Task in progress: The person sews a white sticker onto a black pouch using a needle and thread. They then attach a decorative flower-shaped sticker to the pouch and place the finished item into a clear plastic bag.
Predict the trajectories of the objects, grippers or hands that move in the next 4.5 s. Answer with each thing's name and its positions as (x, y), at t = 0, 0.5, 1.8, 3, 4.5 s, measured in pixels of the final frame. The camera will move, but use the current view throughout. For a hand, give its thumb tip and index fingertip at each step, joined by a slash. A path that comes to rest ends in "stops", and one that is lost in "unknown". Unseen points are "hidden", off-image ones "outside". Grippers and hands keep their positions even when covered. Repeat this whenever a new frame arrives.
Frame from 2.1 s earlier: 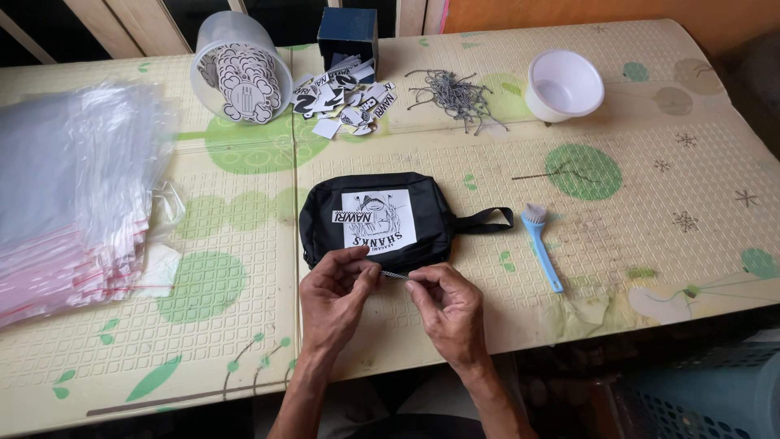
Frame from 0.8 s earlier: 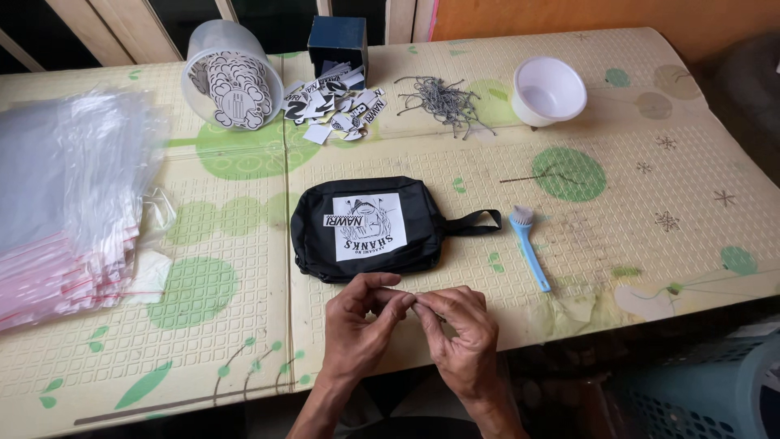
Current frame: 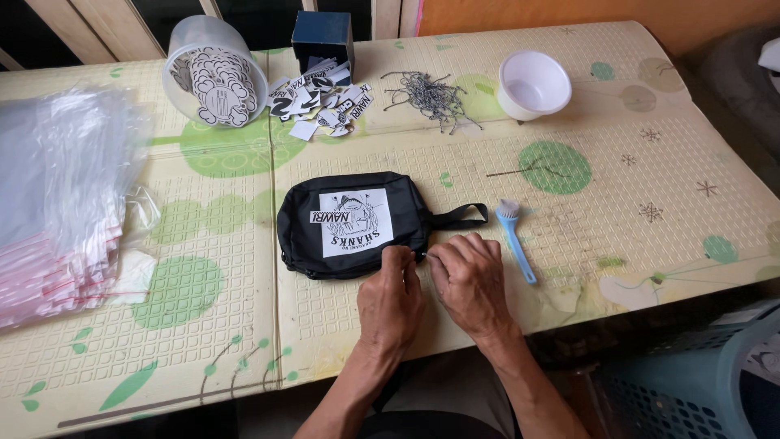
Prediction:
right hand: (429, 254)/(431, 258) (425, 255)/(427, 254) (420, 252)/(414, 249) (424, 246)/(423, 249) (420, 247)/(421, 252)

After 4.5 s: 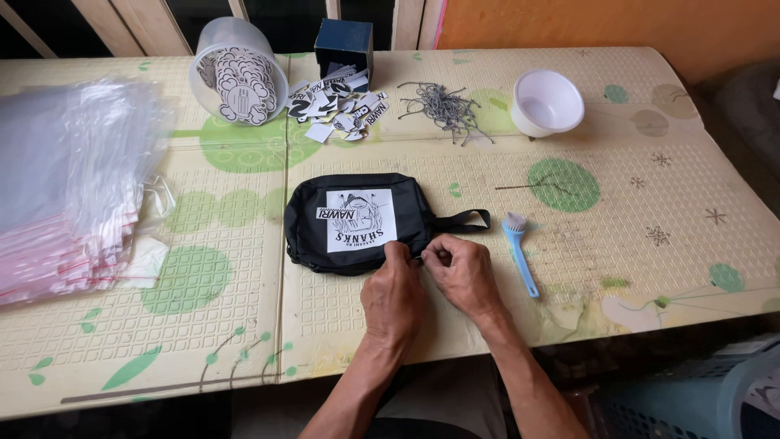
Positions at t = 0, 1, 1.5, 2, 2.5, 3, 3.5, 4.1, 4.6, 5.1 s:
left hand: (412, 265)/(404, 259) (411, 250)/(410, 238) (410, 248)/(412, 239) (408, 252)/(406, 235) (404, 256)/(404, 238) (405, 254)/(405, 237) (405, 253)/(402, 239) (407, 247)/(403, 236) (402, 243)/(398, 230) (411, 246)/(407, 232)

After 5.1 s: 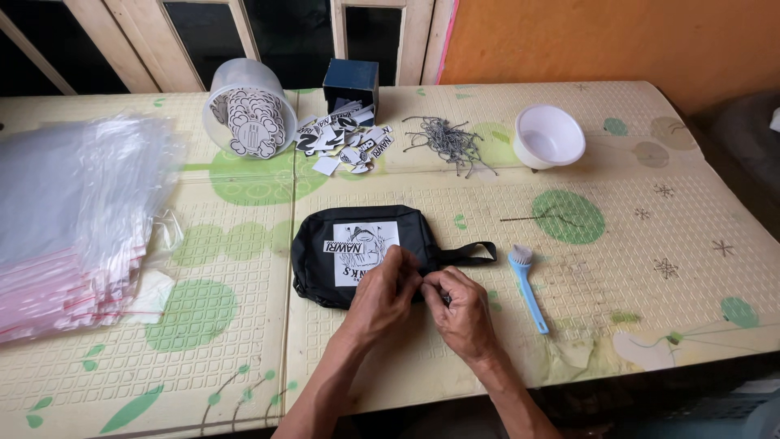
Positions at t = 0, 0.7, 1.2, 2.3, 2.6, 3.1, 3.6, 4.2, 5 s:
left hand: (419, 280)/(415, 266) (421, 284)/(424, 275) (421, 284)/(424, 276) (416, 275)/(412, 267) (414, 272)/(407, 265) (421, 276)/(415, 268) (299, 165)/(285, 160) (253, 138)/(231, 113) (217, 109)/(218, 113)

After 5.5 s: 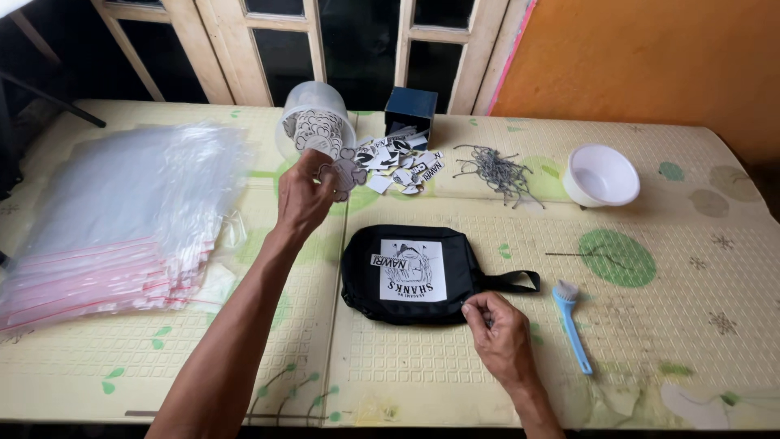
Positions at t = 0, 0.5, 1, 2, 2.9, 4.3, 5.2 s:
flower-shaped black and white tag: (341, 174) (443, 292) (450, 298) (458, 303) (463, 303) (465, 317) (460, 322)
left hand: (326, 171)/(330, 165) (436, 302)/(434, 293) (441, 309)/(438, 300) (449, 316)/(444, 311) (456, 319)/(448, 315) (466, 303)/(466, 301) (458, 307)/(460, 307)

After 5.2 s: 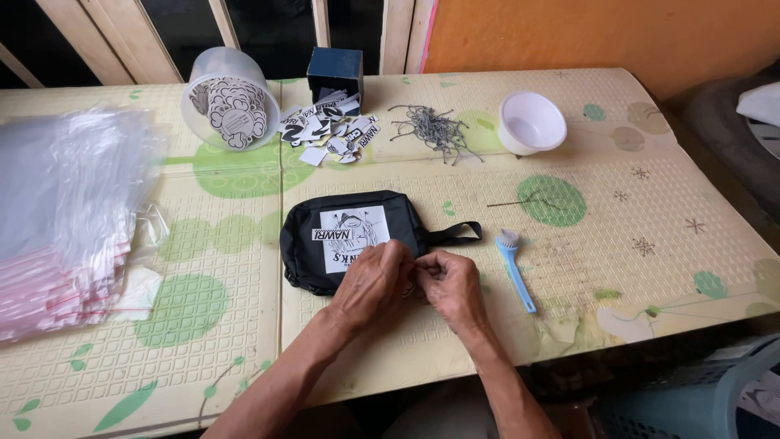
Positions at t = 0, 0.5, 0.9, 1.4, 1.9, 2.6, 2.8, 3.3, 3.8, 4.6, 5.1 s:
short grey tag string: hidden (406, 266) (411, 267) (411, 267) (413, 278) (420, 277) (423, 275) (418, 278) (418, 277) (421, 276) (417, 280)
flower-shaped black and white tag: (408, 283) (392, 271) (396, 264) (396, 252) (398, 260) stops
left hand: (404, 269)/(405, 268) (387, 270)/(382, 251) (386, 259)/(389, 239) (403, 274)/(404, 262) (409, 289)/(408, 269) (407, 278)/(409, 273) stops
right hand: (414, 270)/(410, 266) (411, 271)/(403, 264) (420, 270)/(411, 269) (419, 271)/(412, 268) (421, 278)/(415, 276) (432, 276)/(424, 274) (427, 279)/(420, 275) (424, 287)/(417, 276) (425, 279)/(418, 277) (427, 279)/(424, 279) (419, 286)/(421, 286)

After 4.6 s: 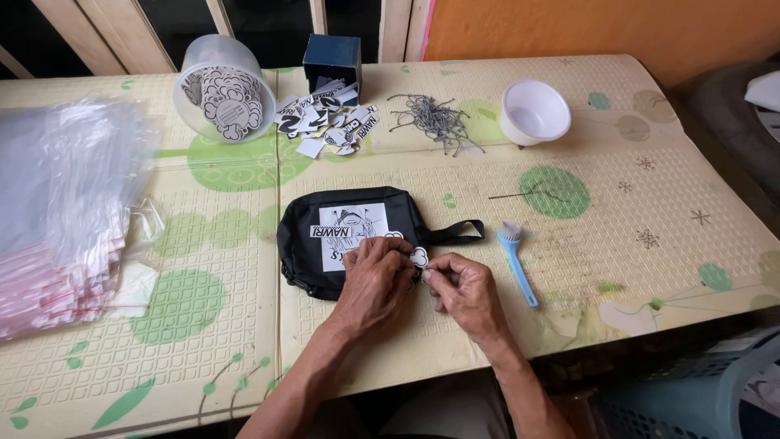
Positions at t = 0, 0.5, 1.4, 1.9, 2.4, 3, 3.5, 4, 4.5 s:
right hand: (427, 274)/(424, 273) (419, 281)/(421, 281) (419, 279)/(419, 283) (419, 277)/(421, 279) (419, 276)/(419, 276) (420, 274)/(417, 273) (424, 273)/(419, 273) (417, 284)/(424, 272) (432, 291)/(429, 280)

